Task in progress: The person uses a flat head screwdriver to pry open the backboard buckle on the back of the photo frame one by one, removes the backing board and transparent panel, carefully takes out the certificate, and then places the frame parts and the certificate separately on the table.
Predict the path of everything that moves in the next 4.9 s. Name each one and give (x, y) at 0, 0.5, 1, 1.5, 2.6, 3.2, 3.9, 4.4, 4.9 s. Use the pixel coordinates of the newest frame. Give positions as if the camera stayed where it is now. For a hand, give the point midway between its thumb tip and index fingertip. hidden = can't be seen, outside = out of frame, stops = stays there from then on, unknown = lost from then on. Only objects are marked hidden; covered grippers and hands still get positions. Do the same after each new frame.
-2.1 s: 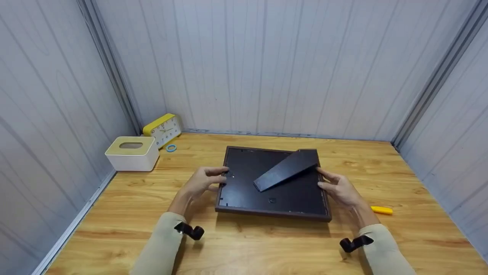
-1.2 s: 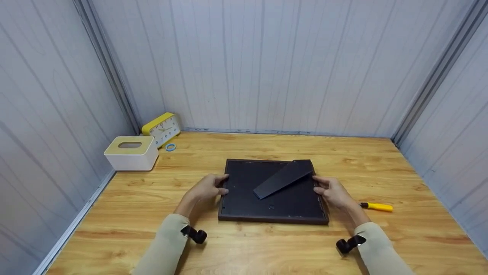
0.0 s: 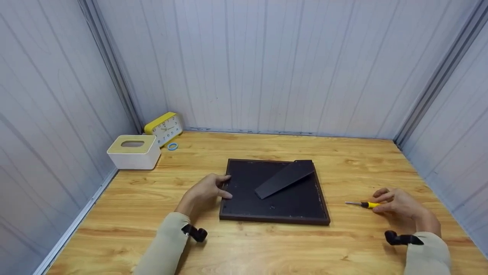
yellow-handled screwdriver: (370, 205) (329, 181) (273, 191) (252, 201) (229, 189) (237, 187) (260, 173) (266, 174) (316, 158)
right hand: (369, 204) (331, 182) (275, 190) (252, 200) (226, 193) (234, 191) (259, 174) (265, 175) (309, 164)

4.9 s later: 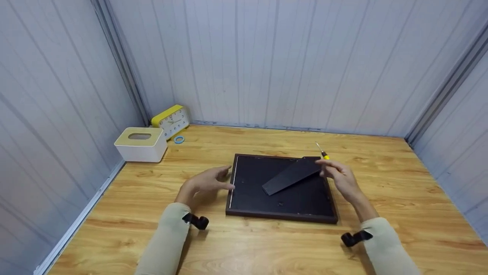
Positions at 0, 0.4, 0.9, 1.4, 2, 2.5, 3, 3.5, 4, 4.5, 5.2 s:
black photo frame: (281, 187) (281, 187) (278, 187) (274, 191) (277, 197) (283, 197) (287, 196) (290, 196) stops
yellow-handled screwdriver: (325, 156) (333, 175) (335, 174) (331, 178) (329, 173) (325, 178) (323, 176) (325, 176) (316, 174) (287, 209) (284, 214)
left hand: (231, 174) (234, 178) (230, 171) (232, 181) (230, 184) (245, 193) (251, 196) stops
right hand: (317, 161) (325, 192) (326, 190) (322, 190) (315, 184) (312, 190) (313, 184) (315, 183) (314, 173) (289, 210) (284, 213)

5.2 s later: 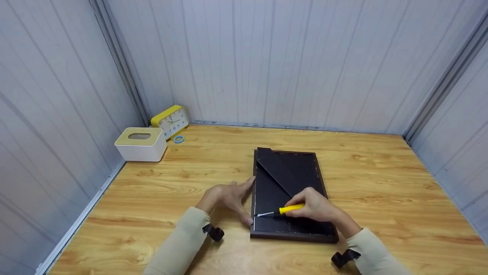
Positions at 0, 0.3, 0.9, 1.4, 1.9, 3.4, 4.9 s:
yellow-handled screwdriver: (281, 211) (281, 211) (275, 205) (259, 197) (278, 163) (265, 158) (332, 164)
left hand: (252, 196) (253, 196) (253, 196) (253, 197) (253, 197) (261, 190) unknown
right hand: (282, 210) (282, 211) (272, 205) (256, 202) (278, 161) (263, 156) (324, 171)

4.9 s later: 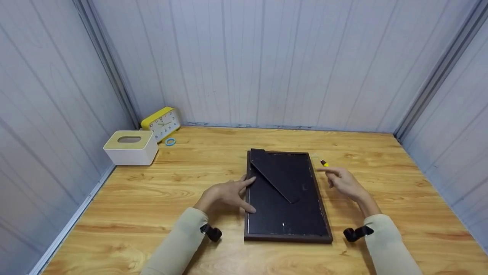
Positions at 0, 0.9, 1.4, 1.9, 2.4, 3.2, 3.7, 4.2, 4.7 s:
yellow-handled screwdriver: (325, 164) (330, 178) (338, 174) (345, 171) (340, 165) (264, 165) (264, 168) (257, 161) (243, 154)
right hand: (317, 171) (318, 192) (327, 191) (332, 184) (325, 175) (267, 165) (266, 167) (256, 160) (240, 157)

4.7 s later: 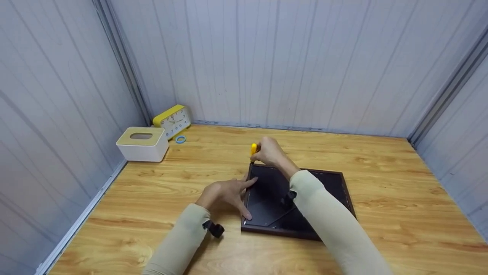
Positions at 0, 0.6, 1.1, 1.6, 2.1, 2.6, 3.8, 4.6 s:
black photo frame: (298, 201) (298, 200) (299, 201) (299, 200) (296, 198) (296, 198) (315, 203) (316, 204)
yellow-handled screwdriver: (253, 154) (287, 169) (348, 193) (347, 196) (350, 191) (326, 212) (350, 192) (345, 173)
left hand: (254, 194) (253, 194) (252, 193) (251, 193) (250, 192) (242, 175) (275, 209) (280, 212)
right hand: (250, 157) (292, 171) (336, 198) (338, 200) (336, 193) (317, 211) (343, 193) (340, 178)

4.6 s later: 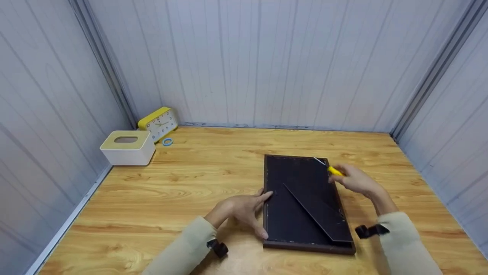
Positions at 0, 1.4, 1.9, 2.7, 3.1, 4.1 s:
yellow-handled screwdriver: (330, 169) (289, 162) (287, 161) (274, 146) (268, 146) (337, 161)
left hand: (268, 210) (276, 200) stops
right hand: (325, 174) (289, 162) (289, 162) (271, 145) (265, 145) (338, 159)

